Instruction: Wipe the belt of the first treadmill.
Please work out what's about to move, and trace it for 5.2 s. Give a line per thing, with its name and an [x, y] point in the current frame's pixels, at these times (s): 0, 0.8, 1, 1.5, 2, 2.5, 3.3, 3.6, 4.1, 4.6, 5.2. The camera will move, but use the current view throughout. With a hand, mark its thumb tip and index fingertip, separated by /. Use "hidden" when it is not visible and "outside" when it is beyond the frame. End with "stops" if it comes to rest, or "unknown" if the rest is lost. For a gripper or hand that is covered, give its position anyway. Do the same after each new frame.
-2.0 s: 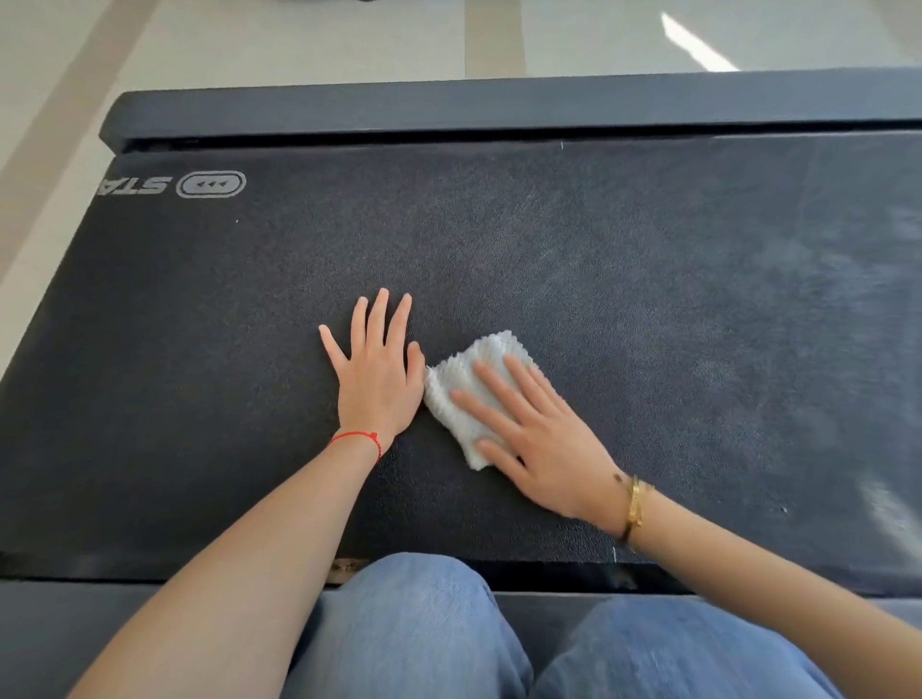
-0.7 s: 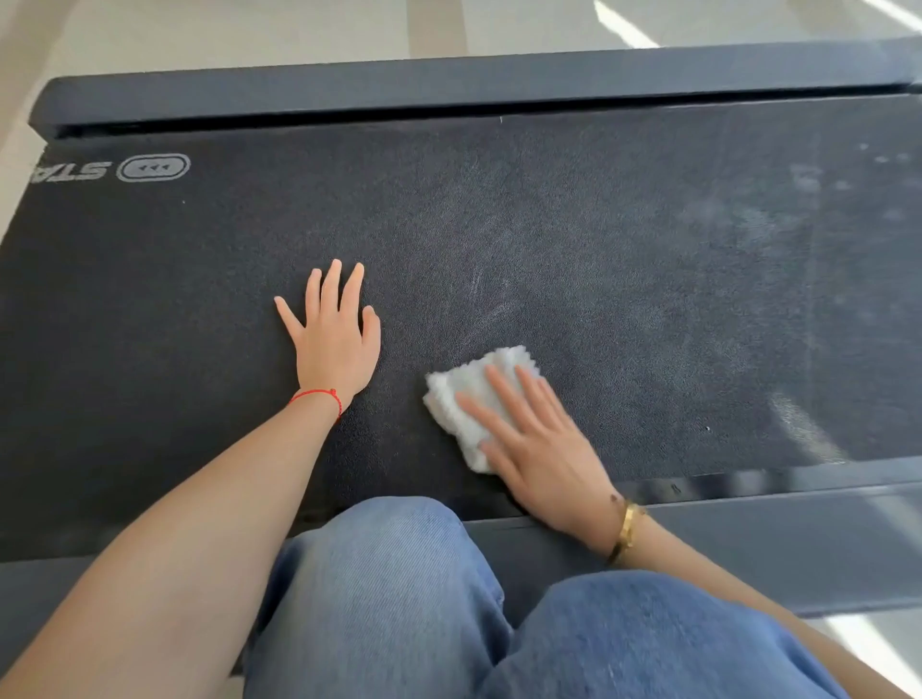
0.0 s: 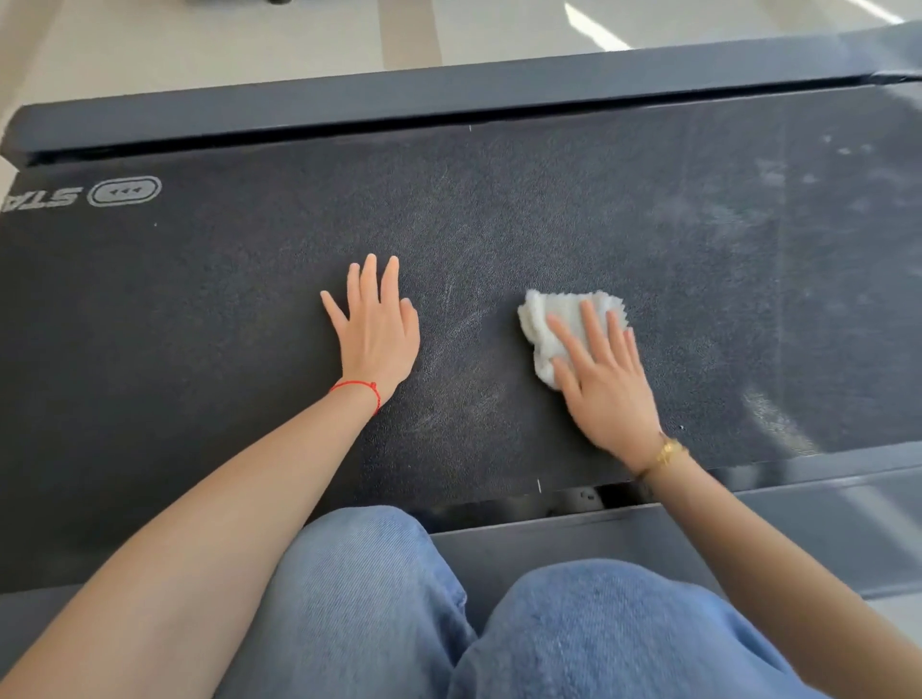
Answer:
white cleaning cloth: [572, 334] [494, 231] [525, 181] [475, 161] [494, 301] [498, 355] [528, 324] [487, 402] [590, 337] [636, 267] [594, 235]
left hand: [401, 301]/[388, 260] [424, 304]/[412, 263] [424, 303]/[412, 262] [424, 304]/[413, 262] [420, 304]/[413, 263] [419, 305]/[413, 264] [421, 306]/[414, 265] [420, 307]/[413, 266] [488, 328]/[472, 285] [516, 331]/[501, 285] [532, 298]/[520, 252]
right hand: [560, 359]/[557, 318] [478, 253]/[472, 220] [514, 196]/[511, 168] [469, 176]/[462, 150] [491, 332]/[473, 293] [487, 390]/[470, 346] [508, 339]/[507, 295] [476, 434]/[457, 387] [576, 363]/[561, 317] [612, 286]/[605, 247] [575, 251]/[564, 215]

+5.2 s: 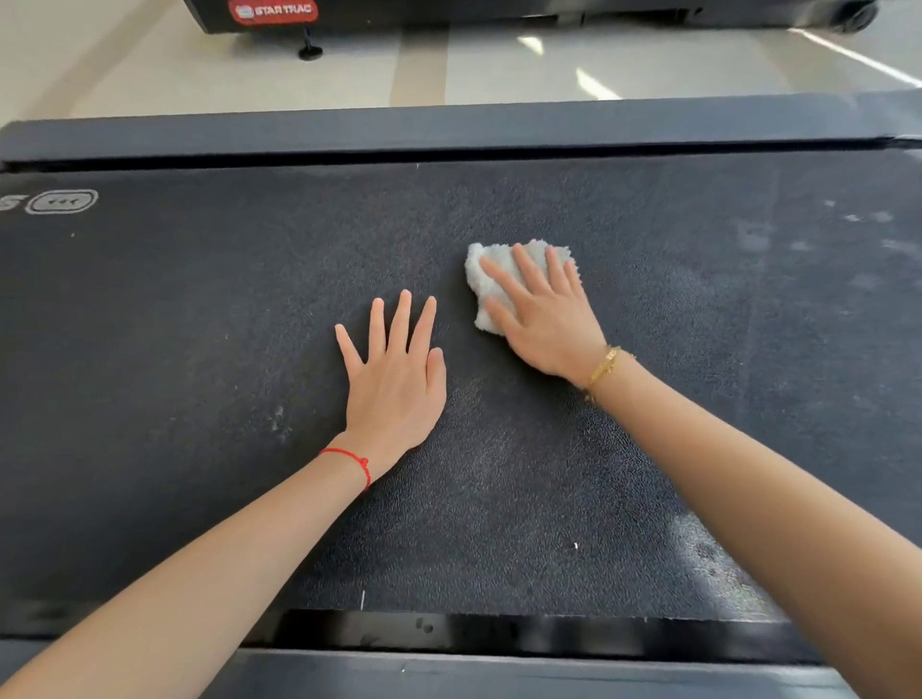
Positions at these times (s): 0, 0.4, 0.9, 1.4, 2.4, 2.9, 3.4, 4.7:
white cleaning cloth: [520, 284] [545, 219] [501, 189] [508, 334] [510, 504] [630, 410] [760, 504] [605, 259]
left hand: [432, 348]/[426, 295] [433, 349]/[426, 298] [435, 349]/[425, 299] [433, 351]/[427, 299] [430, 350]/[426, 301] [434, 351]/[426, 304] [518, 345]/[518, 293] [557, 328]/[543, 283]
right hand: [493, 300]/[489, 258] [522, 230]/[524, 202] [487, 201]/[485, 176] [501, 360]/[483, 315] [502, 552]/[482, 481] [607, 434]/[605, 376] [726, 527]/[739, 458] [589, 276]/[576, 240]

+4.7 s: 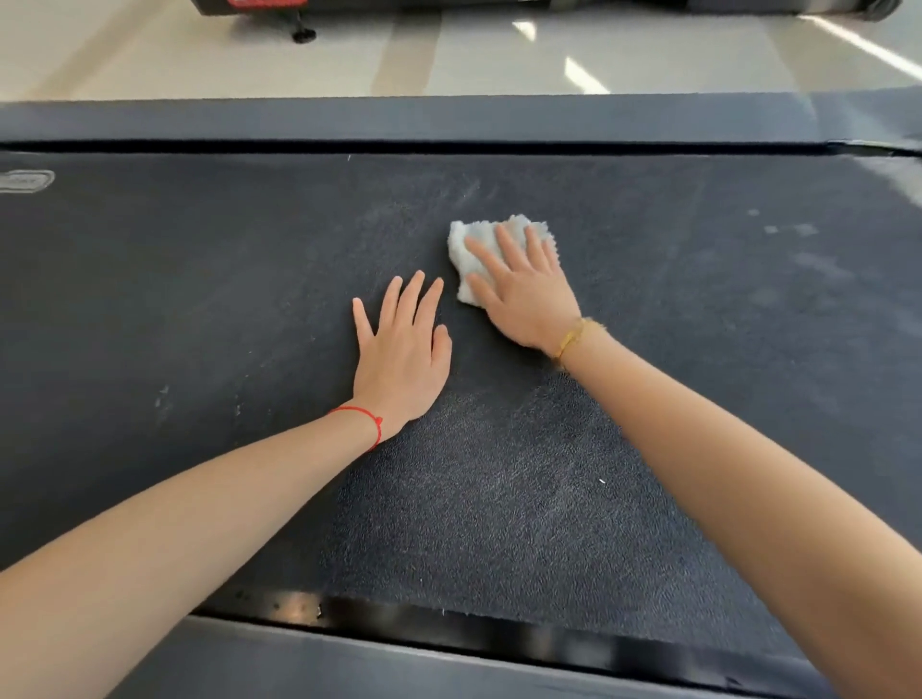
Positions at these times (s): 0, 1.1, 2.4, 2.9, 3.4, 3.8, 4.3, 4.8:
white cleaning cloth: [501, 259] [473, 186] [599, 376] [568, 478] [564, 495] [770, 467] [775, 393] [747, 254]
left hand: [439, 326]/[434, 280] [438, 324]/[432, 279] [438, 324]/[435, 280] [437, 324]/[434, 280] [439, 330]/[435, 284] [511, 343]/[511, 292] [569, 321]/[562, 273] [570, 323]/[562, 276]
right hand: [480, 276]/[477, 238] [452, 201]/[450, 173] [598, 401]/[594, 347] [566, 525]/[552, 454] [547, 539]/[538, 468] [734, 496]/[749, 434] [753, 417]/[761, 363] [730, 272]/[734, 234]

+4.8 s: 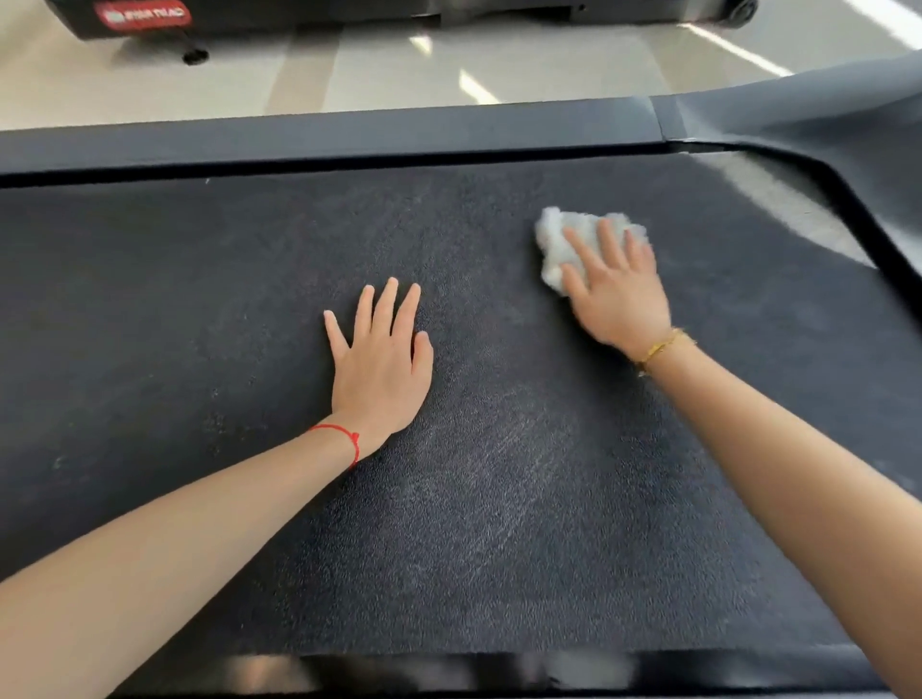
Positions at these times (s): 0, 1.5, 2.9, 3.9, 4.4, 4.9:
white cleaning cloth: [589, 249] [501, 412] [759, 424] [626, 181] [789, 192] [771, 286]
left hand: [419, 332]/[411, 285] [419, 333]/[413, 286] [552, 336]/[540, 288] stops
right hand: [575, 268]/[578, 230] [497, 448]/[475, 391] [742, 449]/[744, 388] [602, 193]/[604, 166] [777, 204]/[782, 177] [742, 300]/[739, 260]

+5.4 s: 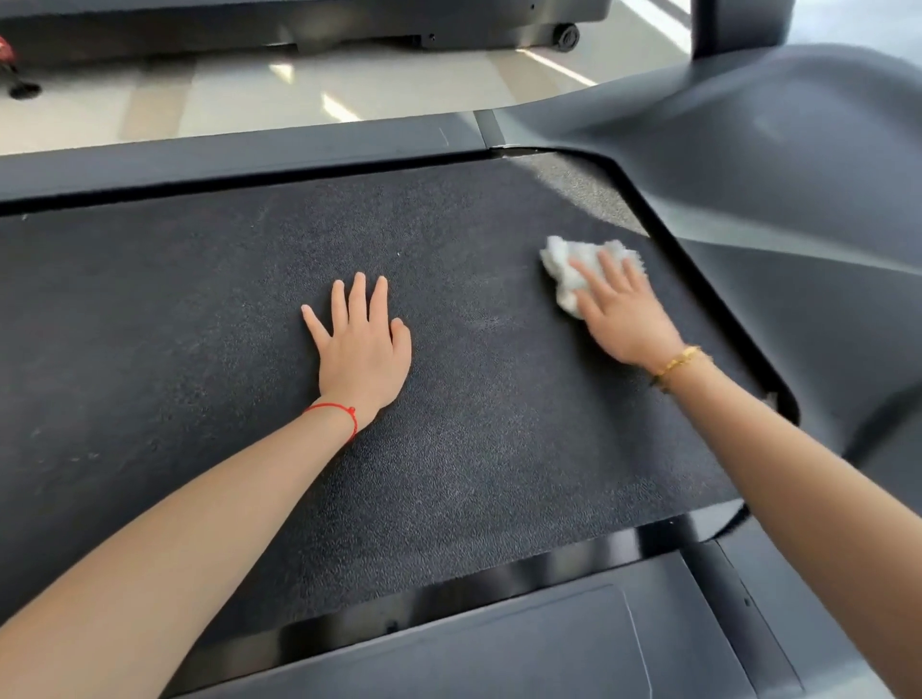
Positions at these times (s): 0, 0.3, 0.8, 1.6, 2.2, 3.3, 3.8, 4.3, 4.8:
white cleaning cloth: [592, 275] [620, 356] [673, 408] [634, 433] [551, 369] [521, 393] [605, 243] [505, 171] [537, 170]
left hand: [393, 320]/[377, 278] [393, 322]/[378, 279] [404, 339]/[389, 294] [407, 345]/[390, 301] [405, 347]/[389, 302] [406, 346]/[389, 301] [422, 312]/[404, 270] [425, 306]/[407, 263] [427, 306]/[409, 264]
right hand: [585, 295]/[578, 267] [607, 377]/[601, 330] [663, 429]/[661, 379] [621, 459]/[620, 402] [538, 398]/[531, 351] [512, 426]/[500, 374] [585, 254]/[591, 228] [484, 177]/[489, 158] [517, 180]/[523, 158]

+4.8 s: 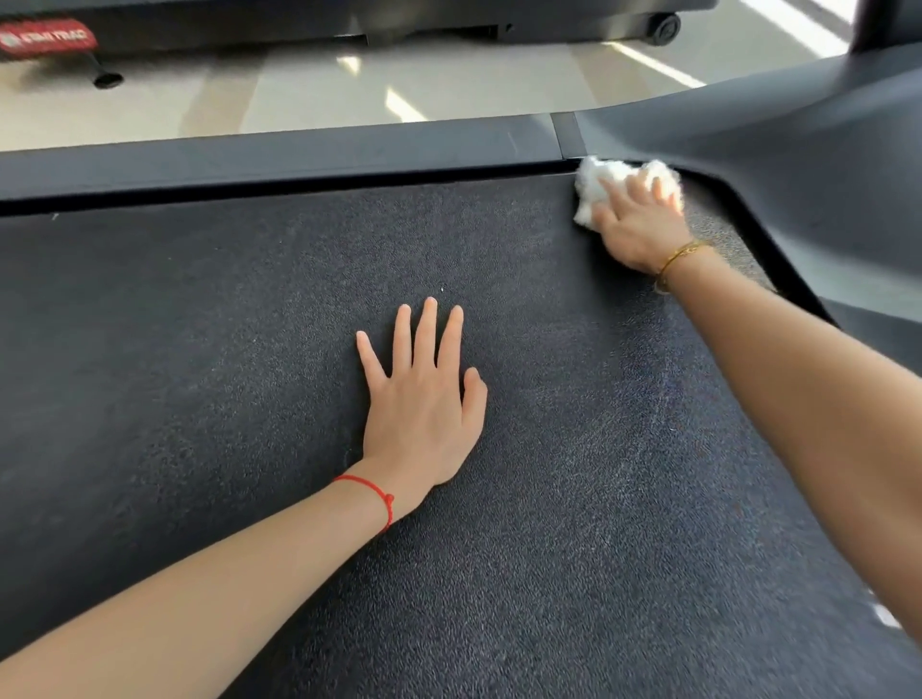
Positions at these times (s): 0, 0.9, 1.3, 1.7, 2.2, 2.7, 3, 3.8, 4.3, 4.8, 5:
white cleaning cloth: [627, 193] [637, 366] [574, 335] [553, 231] [615, 308] [710, 361] [560, 449] [661, 256] [604, 268] [621, 408] [775, 414]
left hand: [471, 368]/[453, 307] [466, 369]/[451, 309] [465, 370]/[450, 308] [466, 369]/[451, 307] [468, 368]/[452, 306] [468, 368]/[451, 311] [465, 371]/[451, 313] [466, 368]/[451, 308] [466, 368]/[452, 308] [462, 370]/[452, 315] [463, 385]/[453, 326]
right hand: [600, 204]/[609, 177] [639, 394]/[630, 337] [553, 358]/[545, 307] [524, 242]/[525, 211] [603, 331]/[596, 285] [678, 382]/[683, 331] [560, 495]/[542, 425] [634, 268]/[643, 236] [593, 290]/[591, 250] [622, 443]/[611, 382] [744, 441]/[749, 384]

